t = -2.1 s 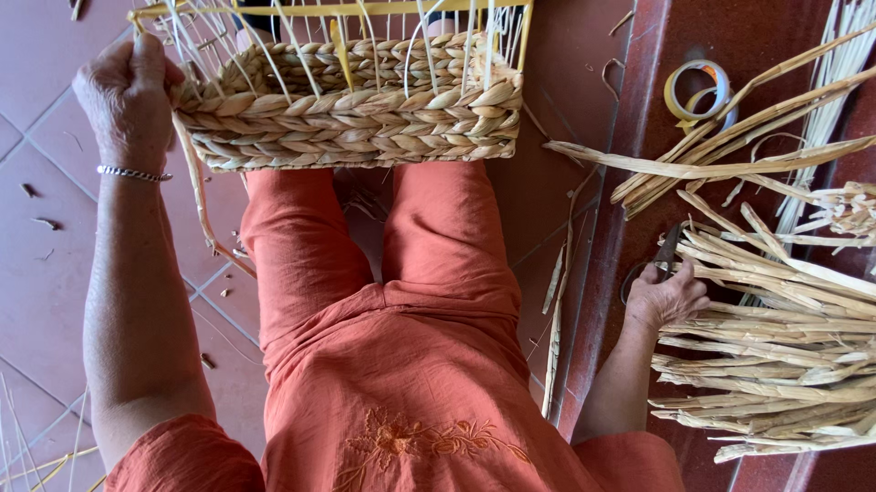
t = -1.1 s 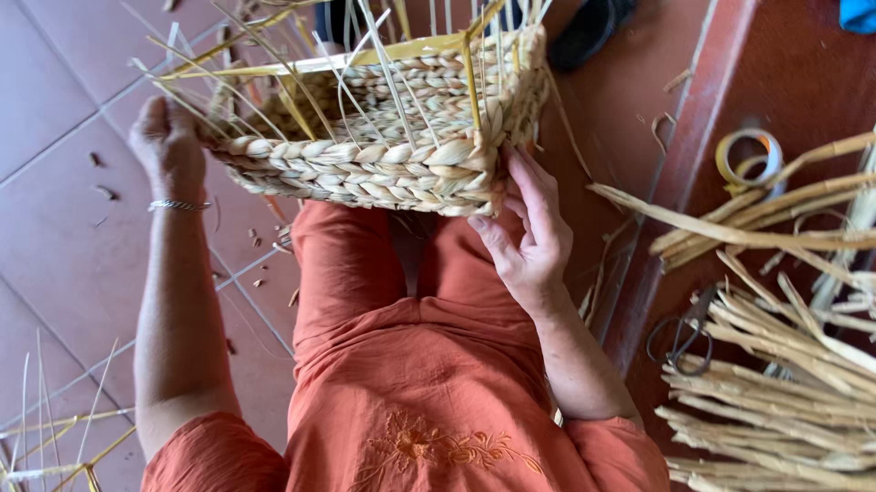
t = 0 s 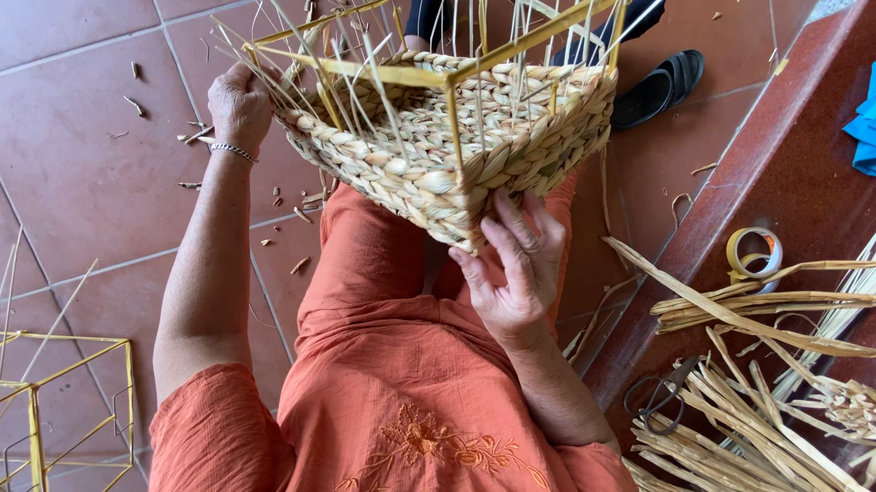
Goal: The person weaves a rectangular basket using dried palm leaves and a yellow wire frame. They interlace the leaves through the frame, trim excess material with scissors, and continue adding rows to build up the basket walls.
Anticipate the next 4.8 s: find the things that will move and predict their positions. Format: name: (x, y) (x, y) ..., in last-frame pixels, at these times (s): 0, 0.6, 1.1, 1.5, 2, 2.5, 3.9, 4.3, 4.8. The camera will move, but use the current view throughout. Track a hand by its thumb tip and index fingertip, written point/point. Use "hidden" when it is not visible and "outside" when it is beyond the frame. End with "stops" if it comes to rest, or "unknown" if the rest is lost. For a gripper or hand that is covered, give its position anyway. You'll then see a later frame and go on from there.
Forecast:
woven basket with yellow wire frame: (438, 130) (450, 105) (513, 98) (510, 98) outside (430, 144) (485, 200) stops
long dried leaf weaving strand: hidden hidden hidden hidden hidden hidden (429, 298) (487, 273) (378, 153)
long dried leaf weaving strand: hidden hidden hidden hidden hidden hidden (429, 226) (428, 218) (417, 214)
left hand: (257, 73)/(273, 71) (282, 65)/(285, 55) (329, 54)/(332, 25) outside outside (428, 77)/(412, 103) (424, 230)/(411, 225) (437, 310)/(444, 278) (494, 323)/(529, 311)
right hand: (450, 250)/(487, 221) (515, 206)/(565, 167) (653, 171)/(697, 137) (678, 147)/(687, 124) (732, 22)/outside (547, 141)/(534, 134) (558, 220)/(586, 212) (559, 219)/(568, 213) (551, 232)/(556, 225)

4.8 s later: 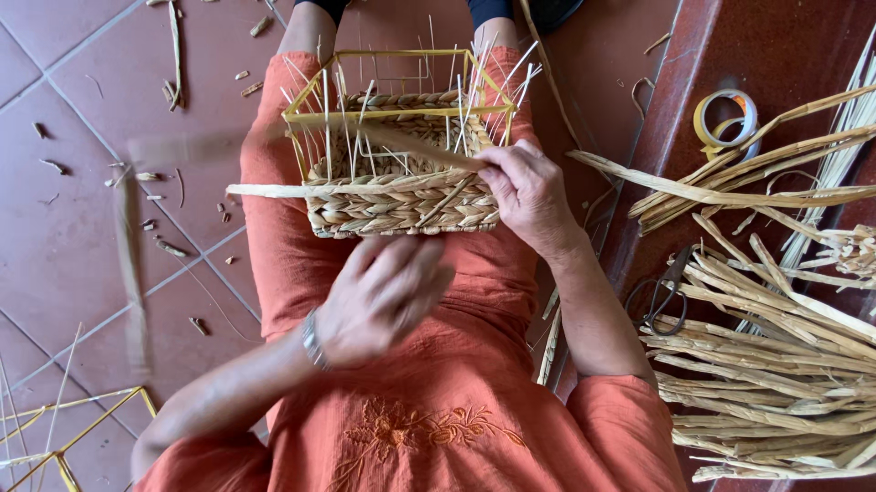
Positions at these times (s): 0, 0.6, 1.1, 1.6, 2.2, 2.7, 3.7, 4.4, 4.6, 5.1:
long dried leaf weaving strand: (260, 139) (233, 149) (383, 186) (344, 186) (319, 200) (308, 199) (347, 261) (383, 246) (356, 260) (367, 231)
long dried leaf weaving strand: (328, 190) (316, 215) (425, 217) (427, 208) (304, 224) (322, 205) (287, 308) (382, 219) (359, 200) (316, 201)
left hand: (428, 279)/(451, 258) (465, 185)/(457, 181) (380, 199)/(372, 177) (346, 193)/(313, 172) (410, 209)/(406, 204) (424, 217)/(442, 184) (441, 268)/(451, 235) (358, 238)/(369, 228) (341, 206)/(330, 202) (347, 247)/(353, 234)
right hand: (477, 166)/(479, 157) (491, 160)/(483, 150) (467, 173)/(472, 168) (475, 149)/(493, 121) (470, 188)/(458, 161) (463, 174)/(463, 160) (449, 170)/(450, 166) (452, 158)/(460, 161) (450, 158)/(458, 154) (456, 167)/(438, 157)

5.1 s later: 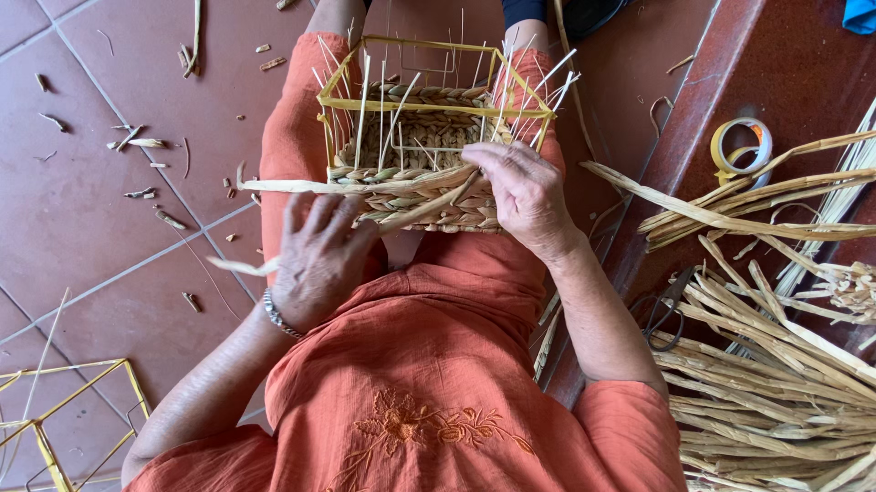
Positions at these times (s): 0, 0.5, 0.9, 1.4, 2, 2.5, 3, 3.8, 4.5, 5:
long dried leaf weaving strand: (390, 223) (250, 116) (252, 145) (304, 144) (291, 213) (323, 187) (288, 208) (309, 210) (316, 215) (324, 230)
long dried leaf weaving strand: (342, 187) (312, 191) (313, 191) (295, 230) (284, 232) (283, 227) (260, 181) (423, 277) (401, 269) (427, 264)
left hand: (367, 237)/(376, 224) (414, 201)/(419, 171) (439, 189)/(433, 183) (467, 157)/(467, 145) (396, 191)/(383, 190) (375, 239)/(377, 219) (228, 167)/(209, 177) (442, 221)/(454, 178) (449, 161)/(466, 171) (453, 181)/(453, 186)
right hand: (486, 167)/(472, 155) (470, 175)/(468, 157) (481, 170)/(474, 156) (465, 180)/(469, 170) (461, 161)/(472, 166) (452, 164)/(446, 156) (447, 192)/(445, 183) (454, 203)/(464, 200) (436, 209)/(455, 210) (436, 227)/(462, 215)

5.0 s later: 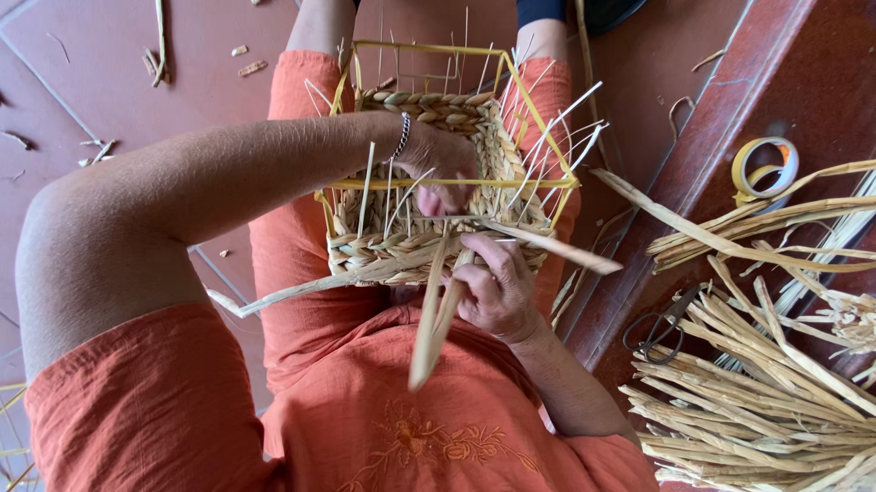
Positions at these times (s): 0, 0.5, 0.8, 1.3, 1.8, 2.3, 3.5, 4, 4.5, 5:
woven basket with yellow wire frame: (445, 184) (440, 185) (439, 186) (441, 185) (441, 183) (444, 177) (438, 201) (436, 197) (436, 193) (441, 188)
long dried leaf weaving strand: (322, 284) (331, 272) (337, 276) (326, 286) (314, 294) (300, 279) (338, 281) (387, 267) (350, 327) (334, 356)
long dried leaf weaving strand: (430, 307) (449, 204) (404, 143) (415, 175) (369, 173) (350, 143) (329, 153) (301, 246) (341, 296) (345, 224)
left hand: (456, 213)/(457, 215) (396, 96)/(381, 81) (405, 57)/(402, 47) (401, 168)/(407, 168) (345, 153)/(362, 155) (343, 173)/(348, 168) (456, 153)/(475, 144) (349, 274)/(351, 238) (265, 360)/(265, 343) (347, 240)/(319, 232)
right hand: (439, 273)/(467, 266) (471, 273)/(496, 273) (451, 241)/(477, 233) (461, 245)/(490, 233) (480, 230)/(468, 204) (433, 205)/(418, 189) (497, 216)/(502, 207) (480, 214)/(482, 207) (460, 200)/(456, 186) (540, 218)/(550, 191)

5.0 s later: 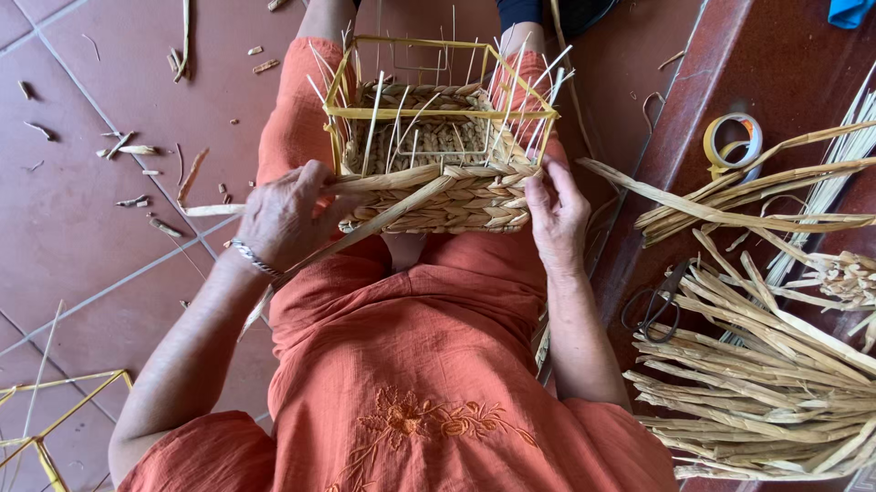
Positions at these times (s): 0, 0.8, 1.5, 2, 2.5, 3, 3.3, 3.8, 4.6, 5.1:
woven basket with yellow wire frame: (438, 150) (438, 137) (444, 134) (453, 128) stops
long dried leaf weaving strand: (349, 239) (349, 239) (349, 239) (262, 188) (247, 115) (220, 177) (250, 178) (198, 163) (213, 245) (288, 219)
long dried leaf weaving strand: (349, 184) (373, 150) (354, 165) (269, 224) (302, 203) (353, 197) (343, 194) (333, 181) (252, 77) (230, 164)
left hand: (351, 199)/(325, 192) (351, 152)/(328, 157) (366, 207)/(342, 142) (392, 162)/(405, 130) (420, 175)/(420, 165) (349, 166)/(335, 163) (334, 155)/(321, 145) (320, 189)/(320, 174) (399, 172)/(399, 164) (332, 152)/(323, 146)
right hand: (531, 180)/(538, 157) (505, 138)/(513, 135) (492, 138)/(506, 130) (446, 153)/(441, 138) (443, 137)/(436, 128) (425, 138)/(434, 144) (432, 129)/(444, 118) (419, 165)/(408, 143) (419, 137)/(420, 132) (406, 138)/(411, 139)

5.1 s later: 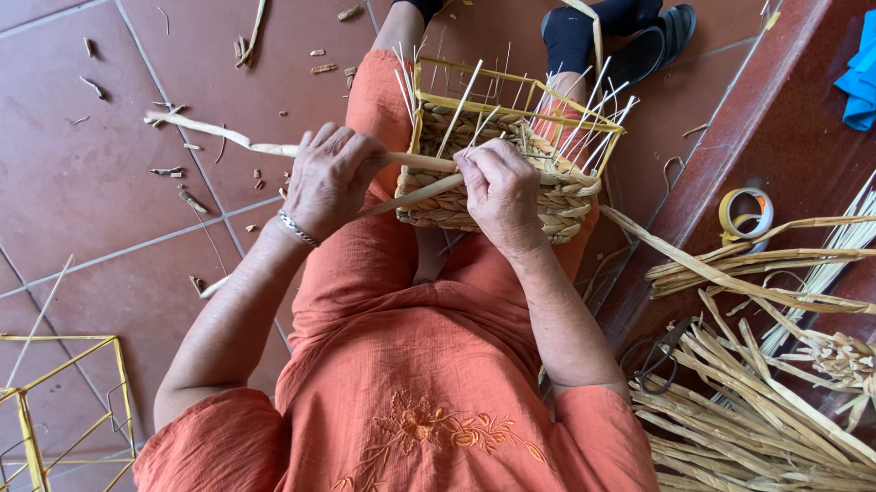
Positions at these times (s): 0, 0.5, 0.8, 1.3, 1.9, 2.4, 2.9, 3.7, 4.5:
woven basket with yellow wire frame: (504, 157) (496, 161) (498, 163) (504, 159) (504, 161) (447, 165) (422, 149) (420, 132) (515, 168)
long dried leaf weaving strand: (376, 209) (355, 200) (308, 147) (371, 70) (298, 127) hidden hidden hidden hidden
long dried leaf weaving strand: (294, 152) (387, 168) (278, 177) (308, 211) (369, 206) (364, 191) stops
broad dried leaf strip: (723, 277) (723, 277) (723, 277) (723, 277) (723, 277) (723, 277) (740, 282) (761, 258) (761, 258)
thin dried leaf strip: hidden hidden hidden hidden hidden hidden hidden (805, 416) (645, 332)
left hand: (387, 158)/(379, 151) (372, 216)/(379, 159) (368, 156)/(373, 148) (439, 158)/(436, 143) (391, 152)/(381, 149) (323, 147)/(318, 151) (292, 133)/(296, 125) (293, 125)/(301, 123) (520, 227)/(532, 214)
right hand: (460, 157)/(465, 158) (443, 149)/(441, 144) (441, 174)/(441, 158) (457, 155)/(458, 147) (433, 155)/(436, 153) (569, 197)/(576, 190) (658, 237)/(667, 225) (755, 330)/(768, 328) (516, 251)/(522, 236)

